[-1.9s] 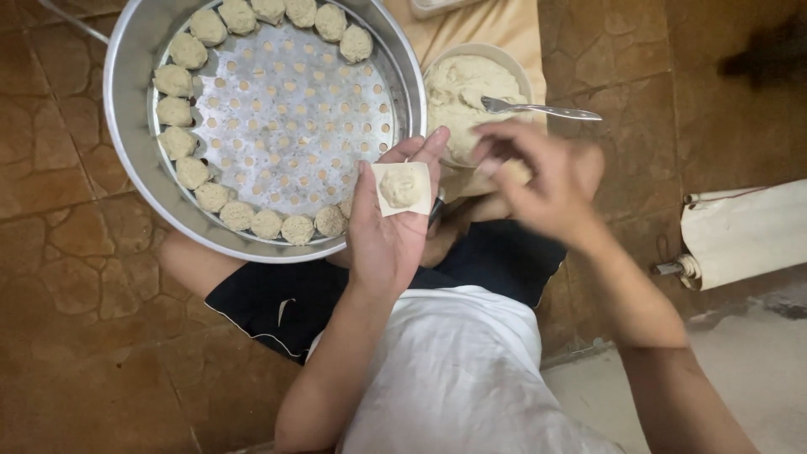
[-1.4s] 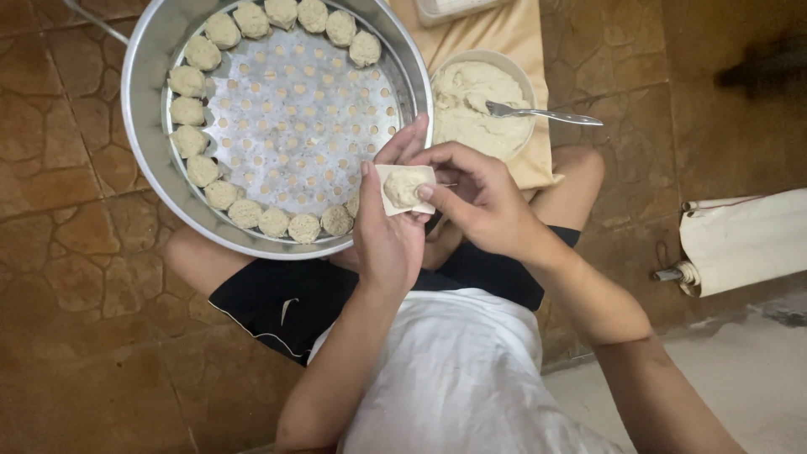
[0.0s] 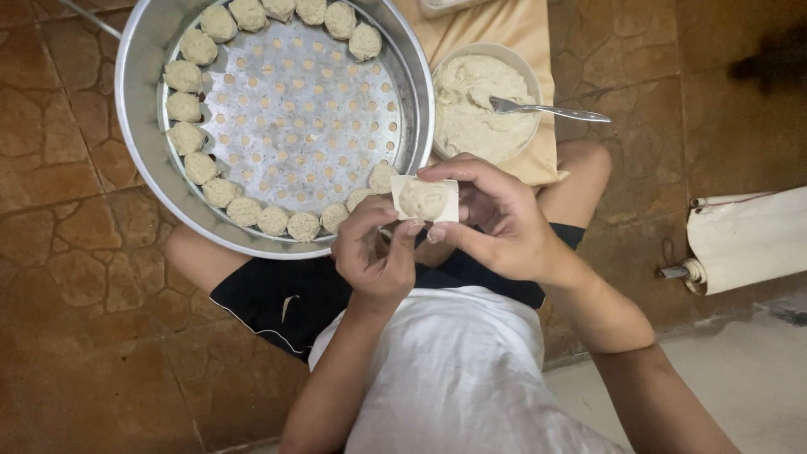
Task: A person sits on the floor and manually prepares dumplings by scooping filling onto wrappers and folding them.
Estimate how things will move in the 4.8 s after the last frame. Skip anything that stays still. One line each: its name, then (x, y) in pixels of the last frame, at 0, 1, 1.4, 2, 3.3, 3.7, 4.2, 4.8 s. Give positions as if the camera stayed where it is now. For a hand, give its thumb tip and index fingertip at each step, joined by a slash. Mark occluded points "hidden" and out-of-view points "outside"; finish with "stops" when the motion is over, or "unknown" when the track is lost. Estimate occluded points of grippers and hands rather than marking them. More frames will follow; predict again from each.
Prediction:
dumpling with square wrapper and pale filling: (425, 199) (433, 208) (434, 210) (440, 211) (420, 203) (417, 205) (402, 200) (407, 198)
left hand: (419, 215)/(394, 213) (430, 219)/(401, 214) (421, 224)/(397, 198) (417, 221)/(416, 218) (375, 165)/(434, 142) (368, 171)/(428, 151) (358, 164)/(399, 143) (380, 164)/(395, 142)
right hand: (431, 228)/(425, 170) (443, 228)/(428, 187) (445, 230)/(427, 192) (445, 231)/(424, 191) (434, 216)/(425, 171) (426, 215)/(422, 171) (427, 219)/(421, 179) (425, 193)/(423, 182)

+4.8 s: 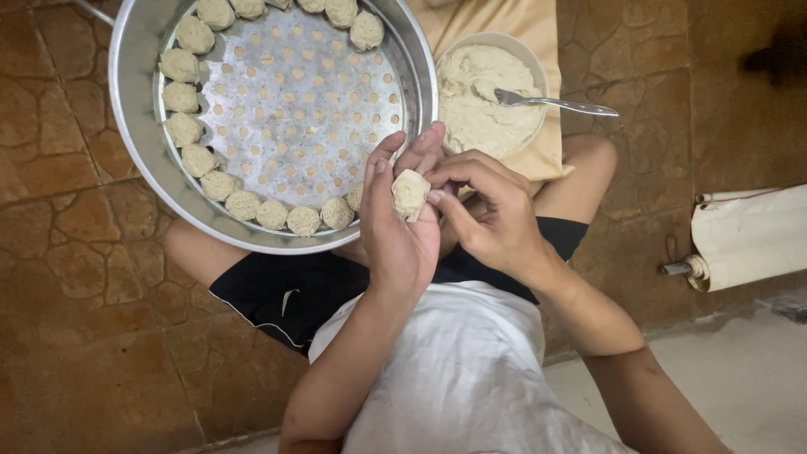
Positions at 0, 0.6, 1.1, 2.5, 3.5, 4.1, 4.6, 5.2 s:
dumpling with square wrapper and pale filling: (410, 194) (410, 195) (415, 196) (410, 210) (389, 200) (377, 175) (382, 179) (384, 179)
metal fork: (555, 102) (555, 102) (555, 102) (555, 102) (555, 102) (556, 93) (528, 89) (529, 92)
left hand: (382, 159)/(397, 137) (395, 158)/(407, 137) (402, 162)/(414, 137) (403, 179)/(400, 144) (386, 166)/(387, 122) (359, 136)/(381, 111) (365, 141)/(389, 117) (368, 142)/(390, 117)
right hand: (427, 189)/(426, 178) (431, 185)/(422, 177) (429, 195)/(416, 172) (428, 201)/(423, 191) (521, 164)/(512, 138) (558, 93)/(574, 100) (528, 73)/(549, 94) (529, 83)/(539, 79)

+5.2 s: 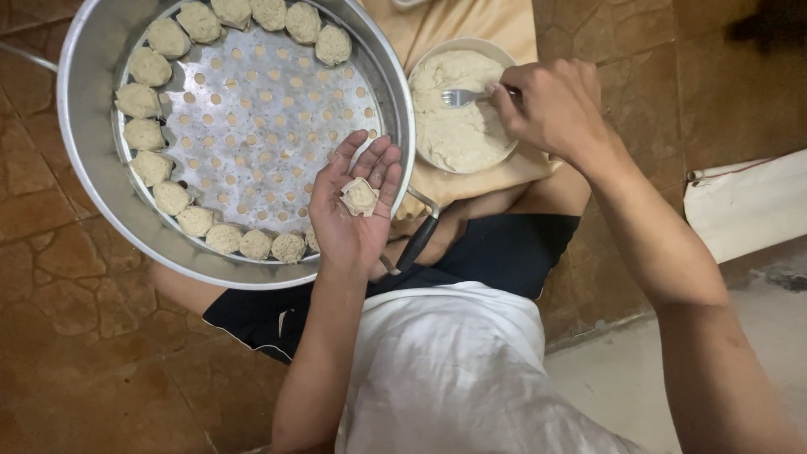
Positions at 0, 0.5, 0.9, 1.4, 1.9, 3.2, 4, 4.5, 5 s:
dumpling with square wrapper and pale filling: (359, 197) (360, 197) (360, 195) (360, 195) (359, 194) (375, 216) (373, 215) (363, 217) (367, 222)
metal fork: (498, 96) (500, 100) (505, 99) (513, 99) (530, 94) (443, 187) (441, 199) (438, 194) (446, 214)
left hand: (339, 162)/(360, 134) (339, 161)/(360, 133) (339, 160)/(360, 132) (337, 160)/(360, 132) (342, 160)/(360, 131) (341, 176)/(377, 147) (346, 175)/(363, 147) (325, 180)/(341, 147) (352, 197)/(343, 155)
right hand: (499, 86)/(508, 80) (501, 91)/(509, 97) (505, 94)/(513, 100) (513, 97)/(520, 107) (530, 93)/(539, 103) (455, 169)/(483, 173) (462, 174)/(472, 181) (496, 183)/(451, 171) (470, 209)/(457, 198)

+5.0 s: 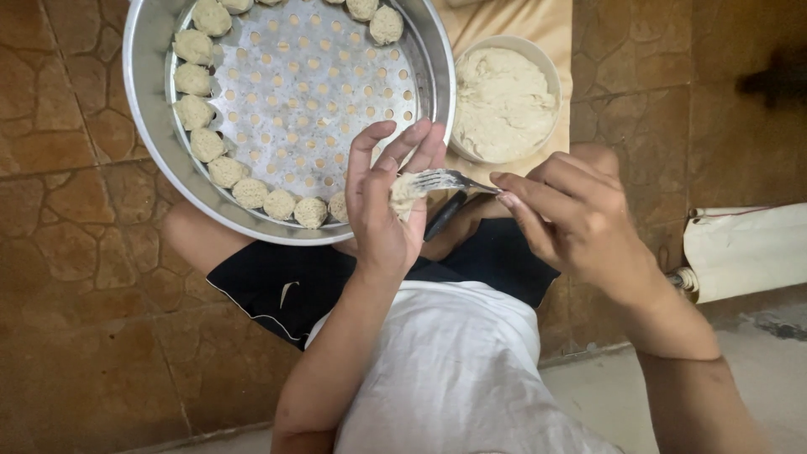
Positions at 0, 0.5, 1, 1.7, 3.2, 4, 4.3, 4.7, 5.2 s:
dumpling with square wrapper and pale filling: (403, 194) (399, 198) (414, 199) (406, 197) (419, 199) (424, 189) (417, 190) (410, 188) (426, 194)
metal fork: (492, 190) (492, 199) (502, 198) (510, 196) (539, 188) (515, 188) (514, 192) (518, 197) (523, 201)
left hand: (393, 167)/(391, 125) (383, 168)/(373, 132) (411, 170)/(410, 127) (392, 165)/(393, 134) (423, 191)/(436, 124) (422, 158)/(441, 132) (414, 159)/(424, 123) (399, 156)/(411, 126) (429, 164)/(451, 134)
right hand: (508, 194)/(497, 182) (506, 200)/(497, 185) (517, 198)/(506, 183) (543, 191)/(525, 185) (580, 169)/(550, 164) (566, 204)/(522, 179) (562, 214)/(518, 182) (569, 207)/(531, 187) (590, 198)/(549, 186)

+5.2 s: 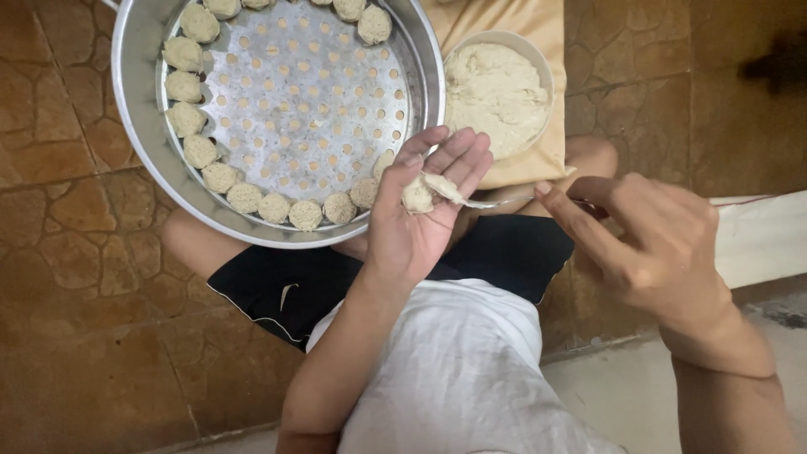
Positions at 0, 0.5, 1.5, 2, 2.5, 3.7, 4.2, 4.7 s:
dumpling with square wrapper and pale filling: (419, 194) (418, 189) (428, 184) (389, 159) (387, 165) (390, 163) (390, 158) (414, 176)
metal fork: (517, 198) (538, 192) (539, 194) (594, 119) (542, 92) (551, 94) (585, 86) (511, 152)
left hand: (420, 164)/(442, 133) (405, 166)/(435, 124) (427, 152)/(429, 131) (368, 126)/(401, 117) (370, 135)/(397, 121) (376, 135)/(403, 118) (375, 132)/(402, 114) (396, 142)/(438, 125)
right hand: (585, 193)/(543, 182) (596, 200)/(546, 181) (592, 202)/(573, 201) (608, 113)/(618, 123) (546, 76)/(566, 81) (554, 94)/(557, 96) (589, 85)/(589, 93) (522, 146)/(534, 154)

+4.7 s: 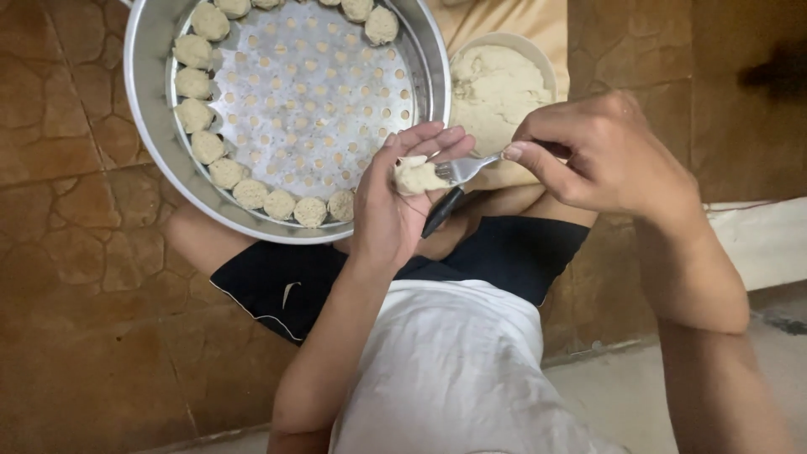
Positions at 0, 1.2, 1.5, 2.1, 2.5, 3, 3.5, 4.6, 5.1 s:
dumpling with square wrapper and pale filling: (412, 175) (408, 179) (416, 183) (408, 182) (412, 190) (421, 194) (417, 190) (423, 188) (437, 198)
metal fork: (507, 154) (504, 167) (508, 174) (510, 185) (514, 187) (517, 189) (529, 193) (529, 205) (543, 206)
left hand: (395, 142)/(437, 127) (384, 150)/(422, 128) (403, 153)/(422, 136) (388, 175)/(407, 124) (390, 165)/(416, 144) (414, 164)/(431, 130) (390, 156)/(436, 129) (405, 154)/(434, 132) (439, 183)/(462, 169)
right hand: (518, 148)/(529, 157) (530, 151)/(545, 165) (533, 157)/(544, 170) (526, 182)/(526, 168) (528, 185)/(525, 172) (531, 187)/(531, 171) (550, 191)/(547, 174) (564, 195)/(556, 190) (573, 203)/(567, 189)

